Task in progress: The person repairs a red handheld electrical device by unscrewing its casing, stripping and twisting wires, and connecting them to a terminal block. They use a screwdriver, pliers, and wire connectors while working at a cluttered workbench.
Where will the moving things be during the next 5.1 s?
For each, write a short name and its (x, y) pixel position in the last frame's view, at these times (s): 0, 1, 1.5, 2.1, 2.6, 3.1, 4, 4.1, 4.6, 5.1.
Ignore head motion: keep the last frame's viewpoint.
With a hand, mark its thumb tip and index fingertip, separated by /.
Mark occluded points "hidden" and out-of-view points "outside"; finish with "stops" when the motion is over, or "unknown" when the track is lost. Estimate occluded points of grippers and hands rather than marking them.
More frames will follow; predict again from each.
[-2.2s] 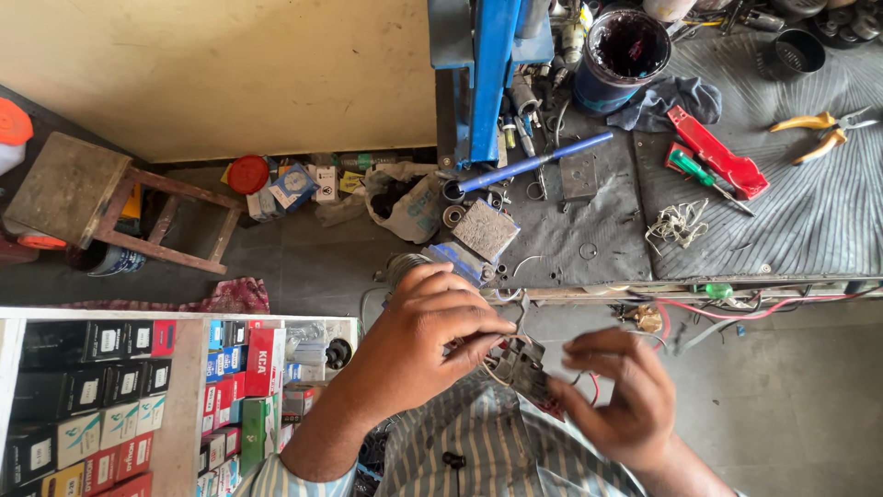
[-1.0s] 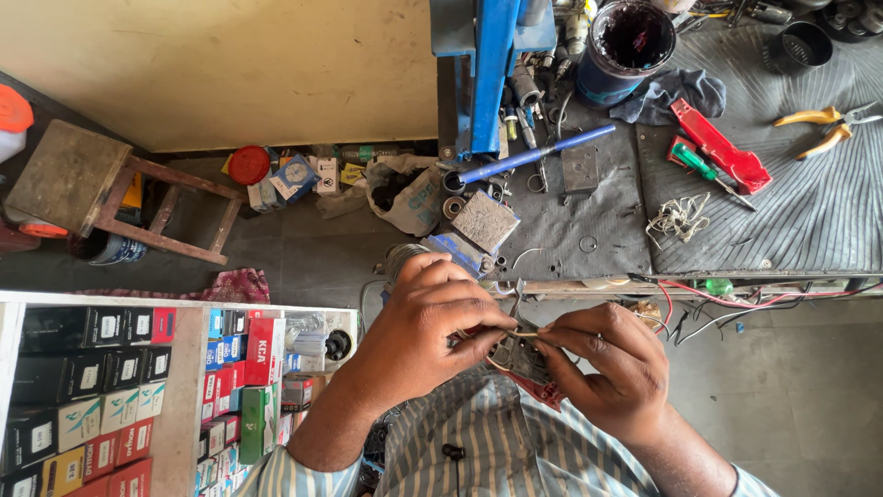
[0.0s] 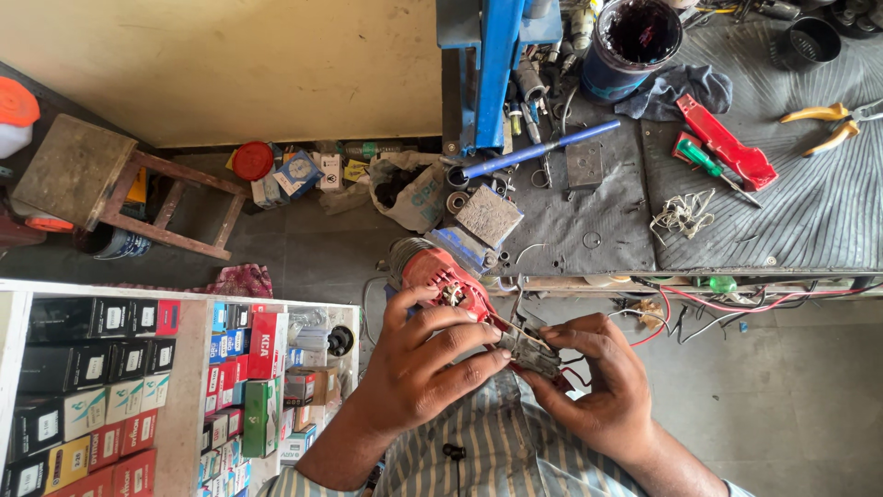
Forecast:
grey switch block with attached wires: (530, 349) (531, 354) (537, 363) (527, 358) (519, 366) (509, 370) (506, 372) (508, 373) (515, 372) (523, 380)
left hand: (494, 367)/(506, 356) (512, 385)/(497, 363) (507, 356)/(513, 334) (496, 323)/(487, 308) (502, 313)/(496, 299) (504, 313)/(499, 302) (491, 381)/(496, 371) (494, 385)/(498, 370) (496, 405)/(475, 364) (449, 356)/(429, 328)
right hand: (528, 377)/(550, 338) (525, 382)/(567, 331) (520, 390)/(570, 353) (518, 388)/(564, 351) (525, 420)/(525, 407) (511, 402)/(520, 404) (512, 405)/(521, 374) (512, 405)/(521, 374) (526, 416)/(543, 377) (561, 355)/(574, 327)

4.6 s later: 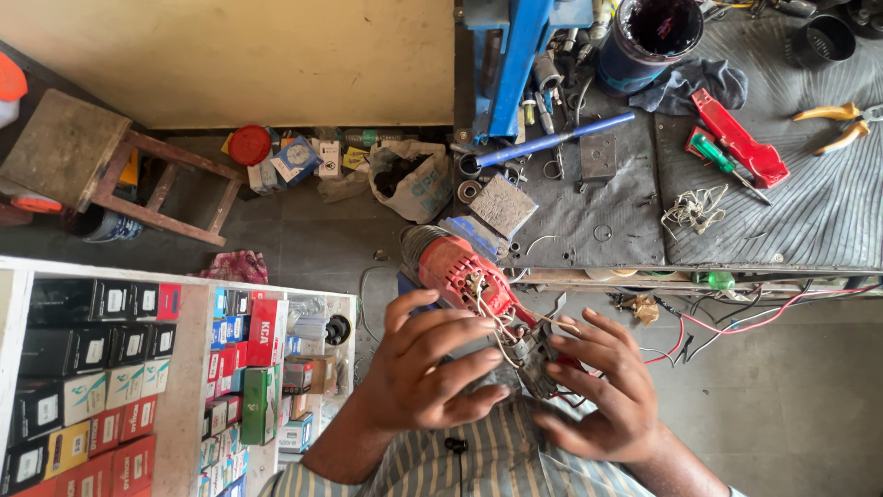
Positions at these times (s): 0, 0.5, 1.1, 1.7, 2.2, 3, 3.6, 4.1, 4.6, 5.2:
left hand: (510, 394)/(492, 353) (464, 345)/(446, 315) (539, 340)/(545, 312) (549, 319)/(544, 317) (552, 322)/(546, 316) (503, 398)/(502, 399) (492, 382)/(492, 380) (536, 425)/(525, 428) (796, 346)/(807, 328) (809, 275)/(812, 256)
right hand: (538, 406)/(556, 367) (574, 345)/(589, 318) (560, 338)/(576, 319) (568, 324)/(575, 311) (564, 314)/(565, 306) (567, 339)/(569, 330) (586, 335)/(587, 325) (649, 330)/(657, 337) (753, 318)/(773, 320) (819, 151)/(819, 126)

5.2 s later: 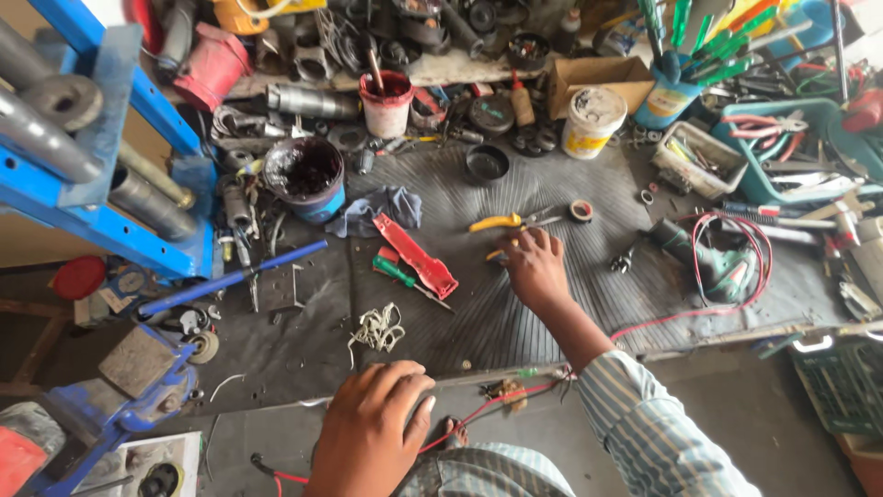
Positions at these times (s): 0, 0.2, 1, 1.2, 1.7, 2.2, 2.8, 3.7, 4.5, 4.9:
yellow-handled long-nose pliers: (519, 225) (522, 227) (313, 445) outside outside outside outside outside outside outside
left hand: (428, 402)/(423, 383) (431, 389)/(424, 370) (331, 452)/(321, 403) outside outside outside outside outside outside outside
right hand: (502, 260)/(496, 240) (515, 257)/(506, 243) (382, 450)/(376, 460) (328, 435)/(327, 444) (122, 466)/(80, 463) (28, 485)/(10, 489) (38, 485)/outside outside outside outside/(63, 478)

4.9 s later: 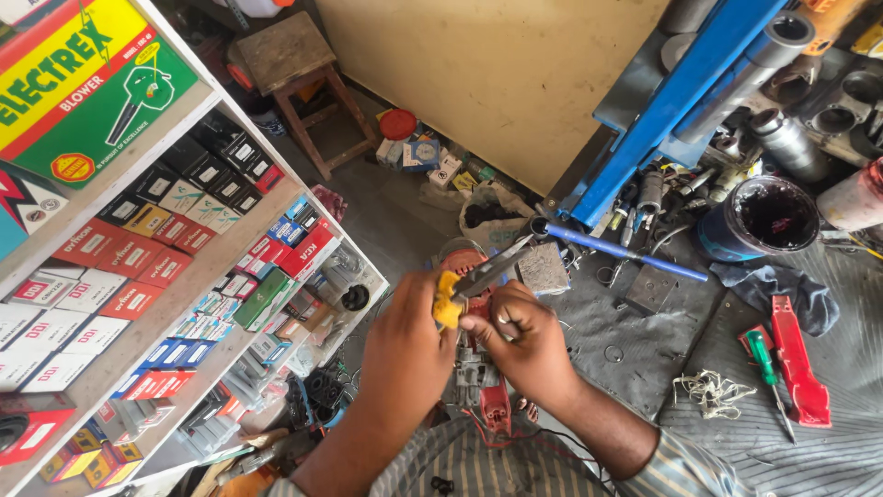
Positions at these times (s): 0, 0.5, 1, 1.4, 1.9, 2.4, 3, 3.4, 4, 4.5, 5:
yellow-handled long-nose pliers: (455, 294) (429, 286) (461, 306) (458, 293) (467, 300) (434, 288) (450, 300) (452, 302) (420, 287) (445, 326) (457, 403)
left hand: (452, 320)/(440, 277) (448, 302)/(427, 259) (484, 330)/(472, 317) (482, 327)/(485, 316) (491, 329)/(485, 331) (418, 305)/(416, 241) (421, 294)/(436, 243) (427, 291)/(437, 254) (449, 295)/(438, 274) (457, 336)/(464, 312) (479, 434)/(491, 418)
right hand: (463, 321)/(515, 332) (500, 322)/(485, 332) (491, 340)/(481, 324) (493, 341)/(501, 319) (508, 331)/(507, 329) (487, 323)/(489, 309) (493, 341)/(484, 313) (489, 329)/(483, 316) (484, 328)/(481, 317) (487, 331)/(480, 321) (523, 356)/(525, 339)

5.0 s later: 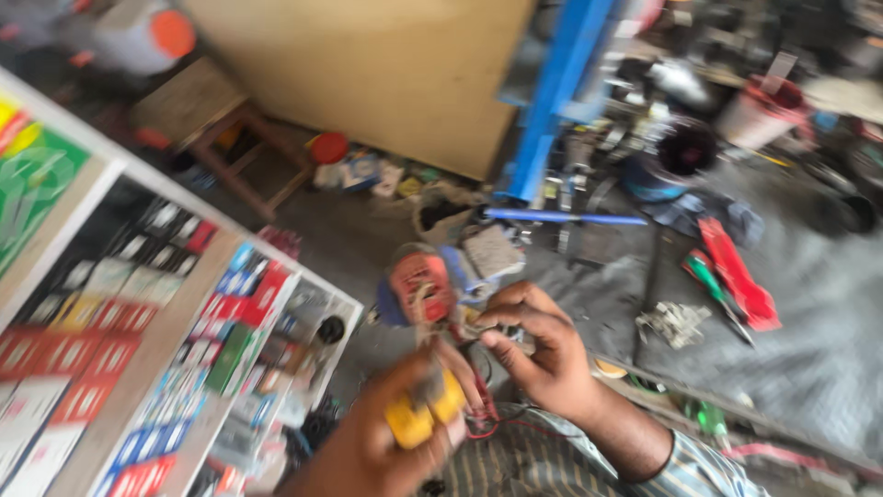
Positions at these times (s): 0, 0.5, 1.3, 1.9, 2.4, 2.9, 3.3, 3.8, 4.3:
yellow-handled long-nose pliers: (426, 403) (548, 406) (635, 384) (593, 415) (681, 383) (637, 394) (642, 381) (679, 368) (657, 371)
thin blue wire scrap: hidden hidden hidden hidden hidden hidden hidden (759, 285) (823, 274)
left hand: (454, 425)/(462, 407) (567, 446)/(583, 416) (670, 410)/(658, 373) (633, 423)/(611, 396) (715, 406)/(705, 372) (672, 416)/(659, 383) (677, 398)/(667, 373) (712, 386)/(703, 371) (689, 389)/(681, 373)
right hand: (484, 339)/(481, 323) (589, 350)/(600, 342) (723, 132)/(724, 116) (705, 98)/(705, 93) (764, 194)/(763, 186) (673, 175)/(688, 160) (737, 221)/(720, 215) (780, 303)/(756, 291) (860, 297)/(858, 287)

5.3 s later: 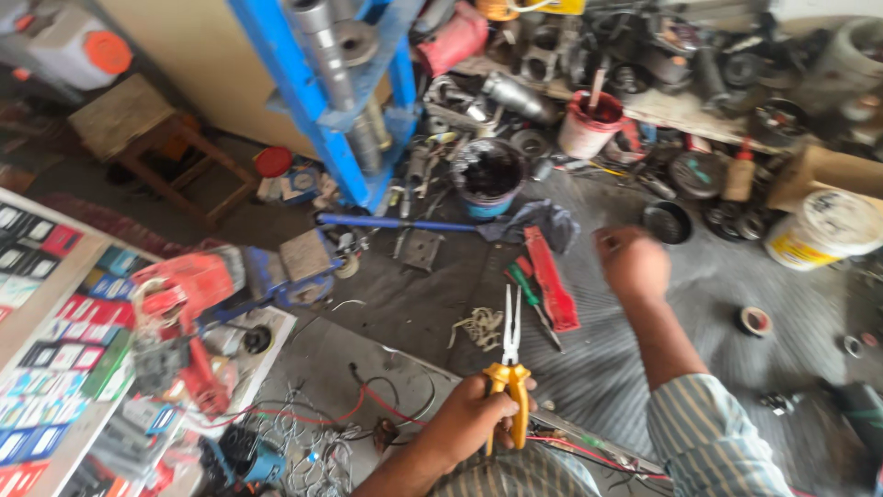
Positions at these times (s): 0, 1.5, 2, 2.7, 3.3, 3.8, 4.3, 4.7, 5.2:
yellow-handled long-nose pliers: (508, 373) (422, 379) (435, 369) (572, 401) (664, 419) (705, 427) (846, 479) (854, 482) outside
thin blue wire scrap: (602, 235) hidden hidden hidden (685, 222) hidden hidden hidden hidden
left hand: (510, 404)/(533, 388) (430, 413)/(440, 403) (454, 395)/(466, 375) (594, 439)/(609, 415) (681, 449)/(691, 425) (722, 460)/(734, 439) outside/(881, 487) outside/(880, 491) outside
right hand: (591, 227)/(596, 225) (423, 245)/(431, 223) (484, 333)/(493, 321) (667, 441)/(668, 428) (758, 484)/(750, 466) outside outside outside outside

